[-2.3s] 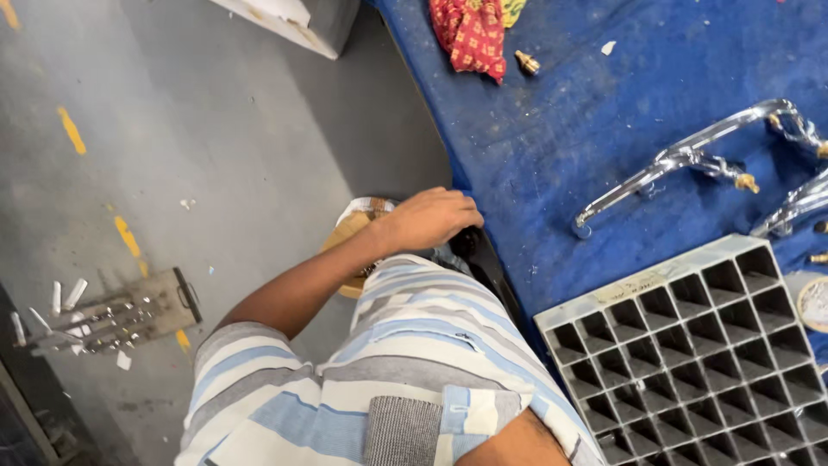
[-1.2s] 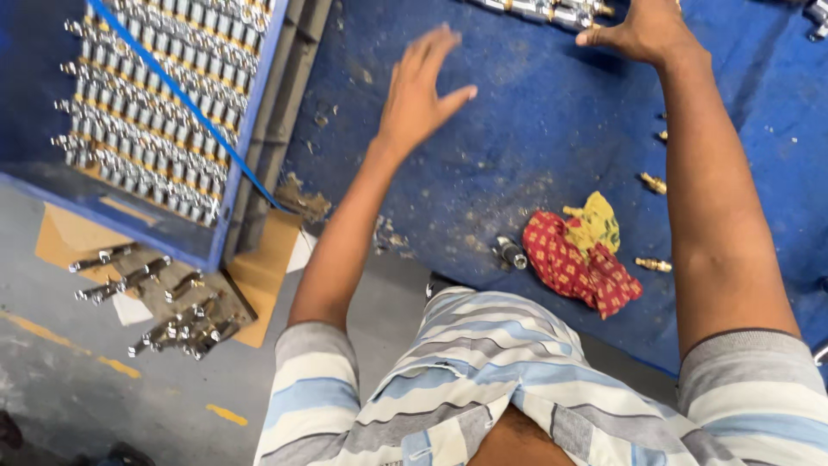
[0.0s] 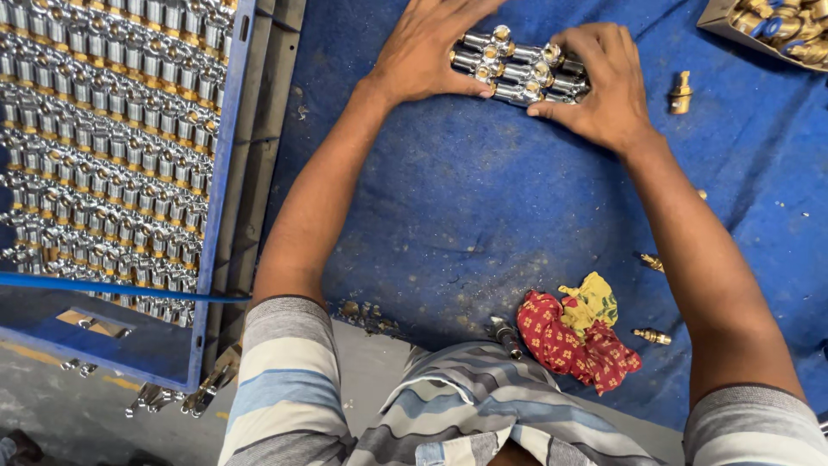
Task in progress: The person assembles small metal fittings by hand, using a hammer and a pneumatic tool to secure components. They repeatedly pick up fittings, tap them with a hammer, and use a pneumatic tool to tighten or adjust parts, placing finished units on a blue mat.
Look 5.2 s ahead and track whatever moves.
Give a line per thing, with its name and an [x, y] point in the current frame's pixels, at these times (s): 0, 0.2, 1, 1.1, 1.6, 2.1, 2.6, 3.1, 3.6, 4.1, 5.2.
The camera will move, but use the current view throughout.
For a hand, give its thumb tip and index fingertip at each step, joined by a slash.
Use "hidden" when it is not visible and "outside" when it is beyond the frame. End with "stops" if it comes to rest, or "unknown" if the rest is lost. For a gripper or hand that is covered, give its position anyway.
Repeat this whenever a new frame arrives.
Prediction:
bunch of chrome valve fittings: [520, 71] [509, 71] [506, 81] [507, 79] [506, 70] [516, 71] [511, 73] [508, 62] [509, 62] [510, 62] outside
left hand: [488, 100]/outside [464, 109]/[490, 22] [466, 111]/[487, 38] [469, 109]/[487, 36] [469, 106]/[481, 21] [474, 103]/[489, 26] [475, 103]/[489, 23] [463, 94]/[481, 19] [462, 109]/[476, 18] [456, 97]/[464, 30] outside/[578, 464]
right hand: [529, 116]/[560, 44] [532, 123]/[558, 46] [523, 120]/[545, 48] [525, 121]/[545, 52] [529, 117]/[554, 46] [532, 111]/[551, 46] [534, 128]/[550, 56] [523, 109]/[544, 40] [519, 110]/[540, 42] [520, 107]/[533, 36] outside

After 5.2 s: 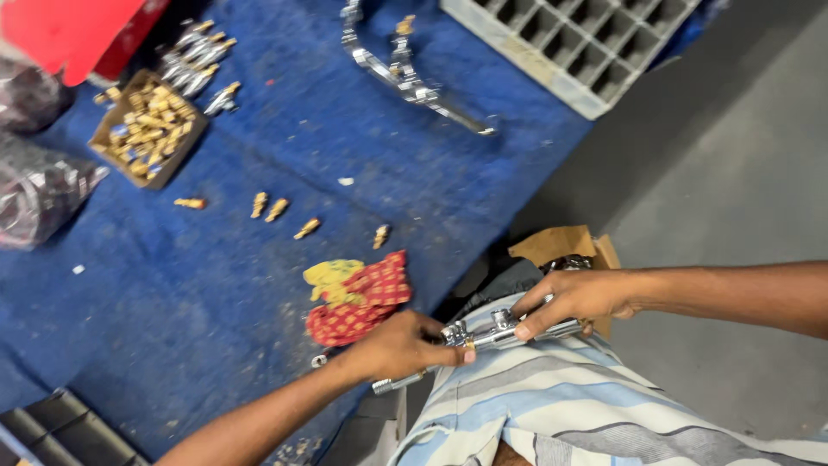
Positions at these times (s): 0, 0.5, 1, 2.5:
bunch of chrome valve fittings: [481, 338] [570, 320] [673, 247] outside
left hand: [467, 360]/[444, 356] [576, 327]/[523, 309] [707, 226]/[632, 225] outside
right hand: [521, 335]/[514, 332] [630, 322]/[598, 319] [730, 259]/[691, 271] outside

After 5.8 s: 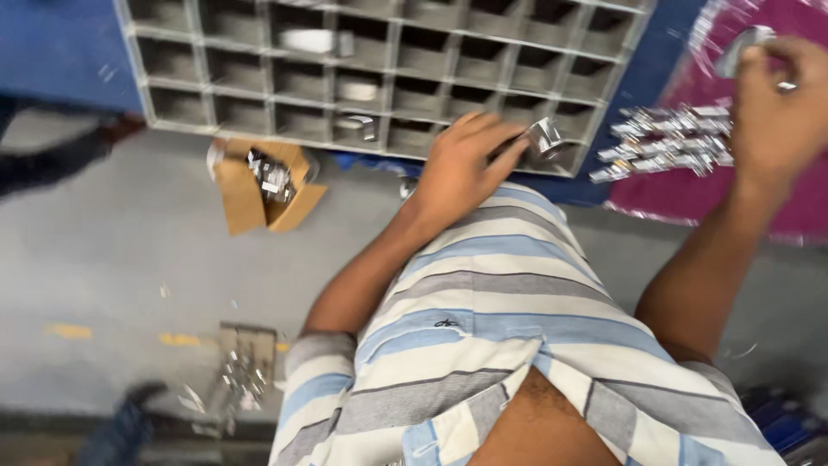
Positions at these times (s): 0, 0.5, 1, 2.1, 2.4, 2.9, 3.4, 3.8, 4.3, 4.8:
chrome valve with brass stem: hidden hidden hidden [723, 151] [723, 151] [723, 151] [721, 144] [813, 147] outside outside
chrome lever handle: hidden hidden [359, 83] [615, 51] [707, 205] [748, 207] outside outside outside outside
chrome lever handle: [747, 52] [755, 46] [763, 40] stops
chrome lever handle: [543, 137] [735, 28] [687, 44] [705, 83] stops
left hand: [520, 143]/[522, 123] [663, 31]/[677, 11] [345, 95]/[345, 83] [604, 50]/[589, 56] [687, 196]/[680, 192] [697, 144]/[721, 123] [691, 134]/[719, 115] [795, 139]/[797, 116] outside outside
right hand: [751, 62]/[756, 52] [713, 38]/[770, 16] [659, 56]/[674, 33] [697, 197]/[707, 190] [764, 223]/[745, 199] [780, 188]/[758, 174] outside outside outside outside

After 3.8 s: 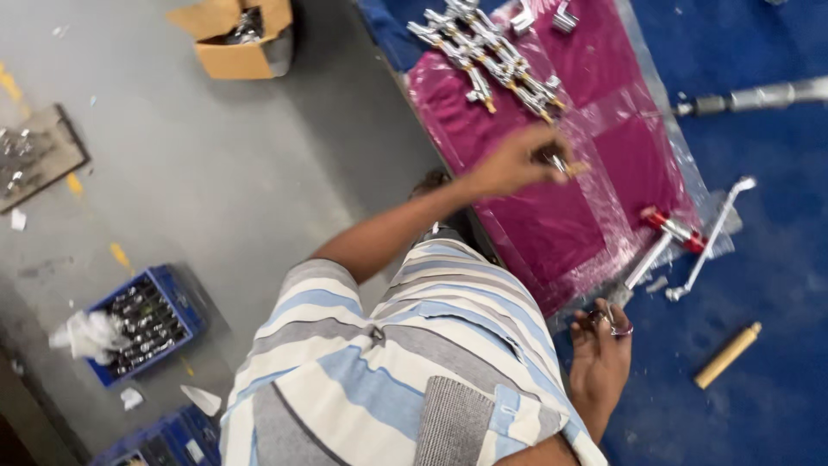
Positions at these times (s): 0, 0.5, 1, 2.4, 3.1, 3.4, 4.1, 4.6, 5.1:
chrome valve with brass stem: [552, 159] [566, 176] [586, 203] [584, 212] [583, 216] [583, 211] [499, 159] [479, 194] [506, 250]
chrome lever handle: [611, 318] [598, 253] [590, 250] [578, 231] [579, 233] [577, 230] [486, 163] [468, 196] [501, 255]
red-headed mallet with metal handle: [651, 256] [651, 256] [651, 256] [643, 270] [604, 248] [594, 250] [644, 274] stops
pneumatic screwdriver: [763, 97] hidden hidden hidden hidden hidden [770, 103] [734, 240] [624, 381]
left hand: [554, 180]/[562, 156] [549, 194]/[577, 178] [569, 221]/[597, 210] [572, 239]/[586, 199] [572, 242]/[597, 181] [572, 240]/[596, 183] [486, 158]/[490, 169] [480, 164]/[494, 198] [525, 232]/[516, 255]
right hand: [613, 323]/[611, 307] [597, 267]/[603, 250] [589, 255]/[593, 242] [596, 279]/[632, 278] [591, 280]/[582, 287] [576, 280]/[571, 293] [788, 96]/[756, 92] [727, 226]/[714, 215] [610, 347]/[611, 352]

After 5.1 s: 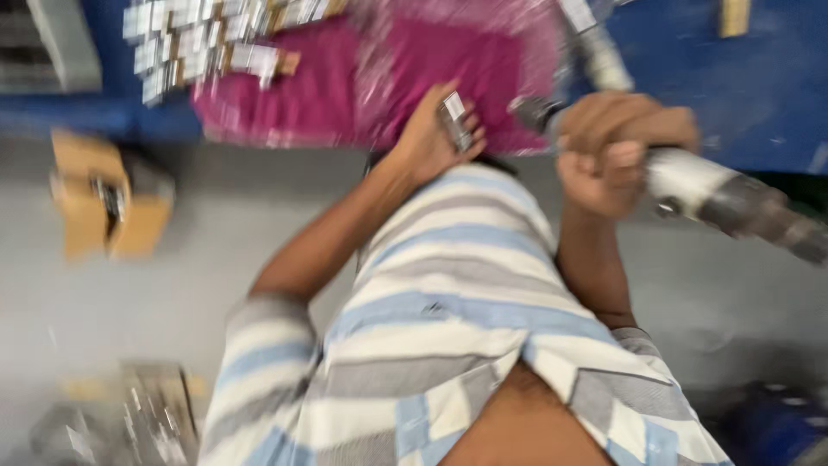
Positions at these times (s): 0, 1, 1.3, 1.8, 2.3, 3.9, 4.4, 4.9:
chrome valve with brass stem: [454, 122] [507, 125] [509, 130] [519, 134] [499, 93] hidden hidden hidden
chrome valve with brass stem: [314, 10] [314, 10] [314, 10] [314, 10] [314, 10] [314, 10] [314, 10] outside
chrome lever handle: [457, 124] [509, 119] [511, 124] [521, 128] [502, 89] hidden hidden hidden
pneumatic screwdriver: [660, 168] [616, 138] [613, 135] [620, 135] [583, 55] outside stops
left hand: [452, 83]/[468, 109] [498, 85]/[514, 105] [501, 91]/[517, 113] [509, 95]/[525, 119] [501, 47]/[510, 72] [628, 19]/outside [277, 6]/outside outside
right hand: [617, 144]/[623, 138] [557, 109]/[566, 110] [560, 105]/[566, 109] [570, 106]/[575, 111] [531, 37]/[544, 38] unknown

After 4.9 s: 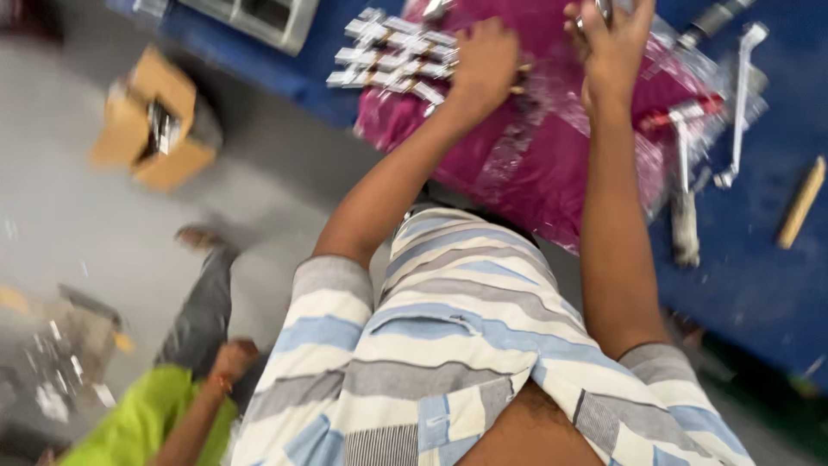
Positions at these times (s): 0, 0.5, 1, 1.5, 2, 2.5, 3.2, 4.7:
chrome valve with brass stem: [505, 85] [560, 130] [630, 257] [657, 264] [619, 200] [601, 152] [609, 188] [540, 162]
chrome lever handle: hidden [582, 243] [656, 266] [687, 262] [637, 223] [755, 248] [632, 219] [542, 148]
left hand: [509, 58]/[505, 45] [560, 120]/[557, 108] [611, 251]/[648, 247] [635, 249]/[676, 255] [622, 216]/[636, 203] [604, 167]/[604, 156] [614, 196]/[610, 192] [550, 140]/[561, 155]

